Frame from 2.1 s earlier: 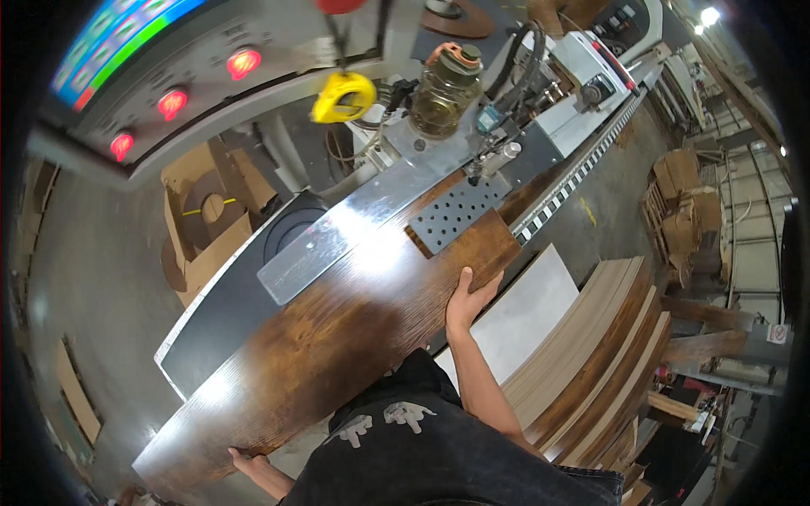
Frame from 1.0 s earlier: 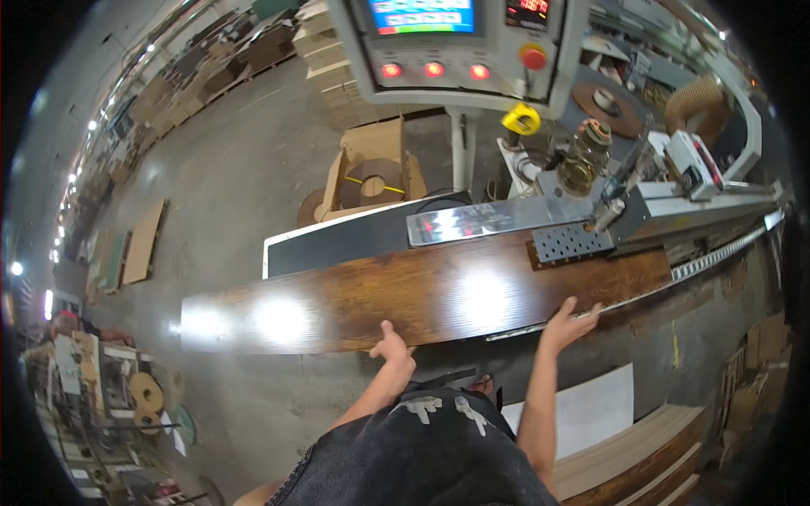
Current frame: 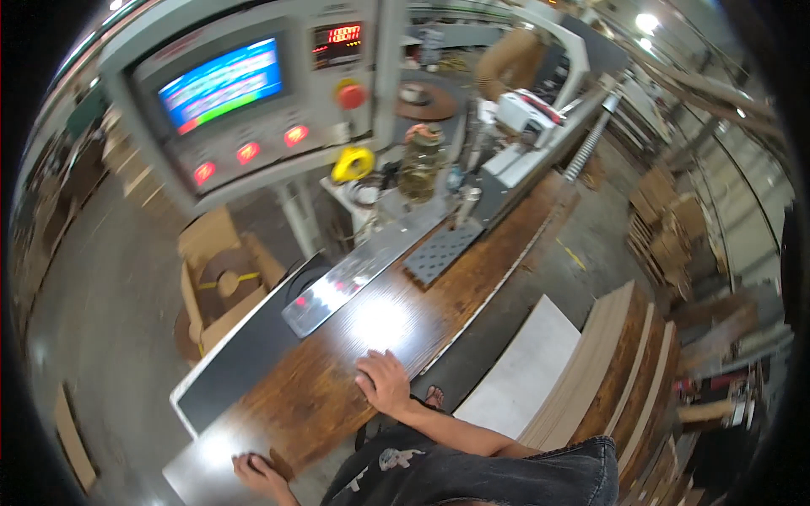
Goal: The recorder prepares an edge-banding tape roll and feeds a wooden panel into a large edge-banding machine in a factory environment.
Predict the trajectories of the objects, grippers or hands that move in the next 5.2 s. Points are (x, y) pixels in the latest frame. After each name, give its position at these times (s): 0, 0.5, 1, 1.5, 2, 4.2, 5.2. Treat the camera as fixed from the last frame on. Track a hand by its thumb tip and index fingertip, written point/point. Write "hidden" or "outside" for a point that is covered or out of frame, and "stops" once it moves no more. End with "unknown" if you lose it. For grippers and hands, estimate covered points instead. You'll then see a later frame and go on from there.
long brown wood-grain panel: (399, 314) (457, 291) (431, 308) (412, 319) (466, 269) hidden hidden
long brown wood-grain panel: (659, 405) (659, 405) (659, 405) (659, 405) (659, 405) (659, 405) (597, 500)
left hand: (253, 456)/(246, 454) (285, 426)/(278, 426) (357, 383)/(345, 373) (276, 451)/(266, 447) (314, 430)/(312, 430) outside outside
right hand: (360, 375)/(364, 364) (408, 329)/(411, 327) (398, 356)/(399, 352) (319, 417)/(320, 409) (363, 381)/(369, 380) outside outside

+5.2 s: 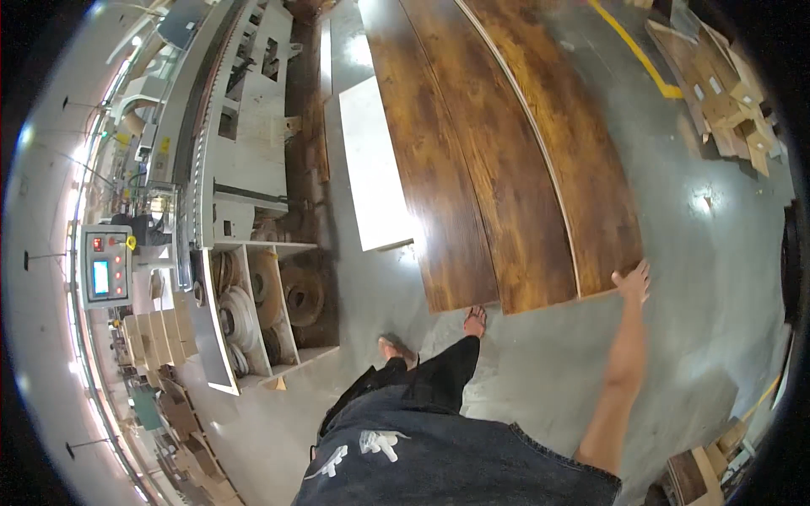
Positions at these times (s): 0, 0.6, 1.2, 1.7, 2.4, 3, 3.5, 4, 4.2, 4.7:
long brown wood-grain panel: (572, 120) (470, 107) (398, 221) (251, 351) (193, 371) (180, 344) (176, 304) (194, 258) (196, 256) (180, 273)
left hand: (317, 437)/(327, 441) (315, 384)/(319, 383) (356, 351)/(367, 350) (242, 401)/(255, 400) (238, 428)/(246, 428) (266, 448)/(276, 447) (248, 399)/(254, 410) (231, 315)/(248, 307) (244, 325)/(253, 317) (256, 380)/(263, 376)
right hand: (616, 279)/(647, 263) (504, 275)/(517, 279) (380, 371)/(393, 367) (493, 281)/(490, 281) (340, 255)/(344, 257) (238, 253)/(247, 260) (227, 234)/(237, 244) (231, 192)/(246, 199) (231, 136)/(238, 142) (227, 162)/(240, 151)

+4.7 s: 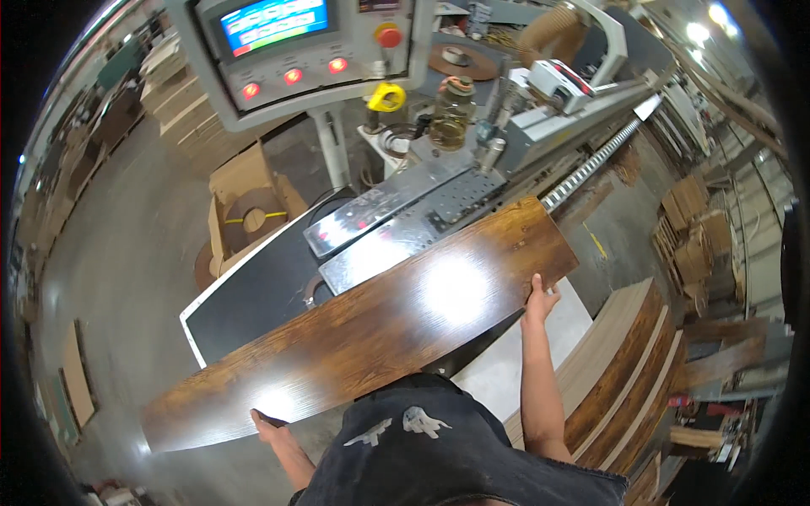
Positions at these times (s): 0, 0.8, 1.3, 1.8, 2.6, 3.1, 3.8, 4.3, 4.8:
long brown wood-grain panel: (380, 331) (331, 328) (356, 311) (372, 291) (349, 301) (315, 323) (384, 275) (406, 263) (400, 267)
left hand: (250, 409)/(258, 404) (217, 421)/(226, 417) (223, 425)/(233, 420) (251, 405)/(258, 401) (341, 334)/(357, 336) (308, 361)/(306, 358) (330, 313)/(313, 312) (388, 274)/(365, 275) (327, 351)/(297, 338)
right hand: (533, 274)/(542, 280) (476, 251)/(503, 257) (493, 238)/(516, 244) (525, 215)/(542, 223) (434, 303)/(433, 236) outside/(208, 500) (283, 333)/(263, 333) (364, 351)/(358, 354) (429, 349)/(425, 350)

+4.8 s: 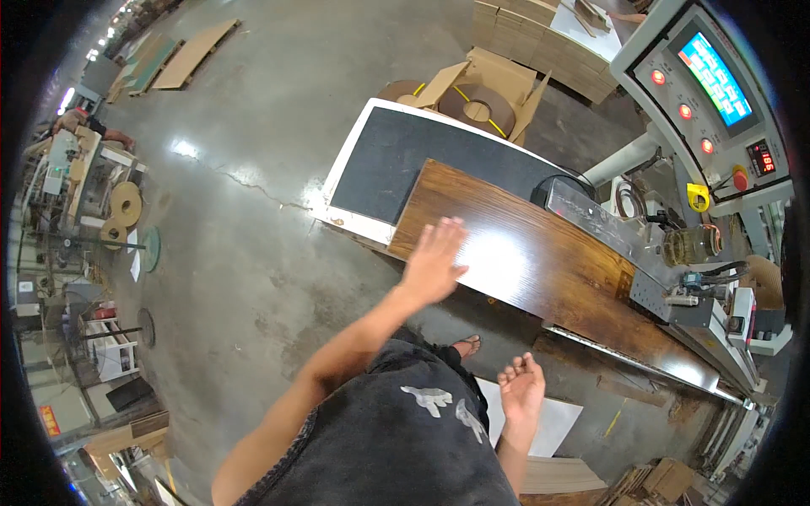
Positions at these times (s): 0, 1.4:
long brown wood-grain panel: (589, 291) (680, 351)
left hand: (470, 268)/(463, 232) (545, 326)/(559, 304)
right hand: (530, 357)/(526, 354) (565, 323)/(553, 332)

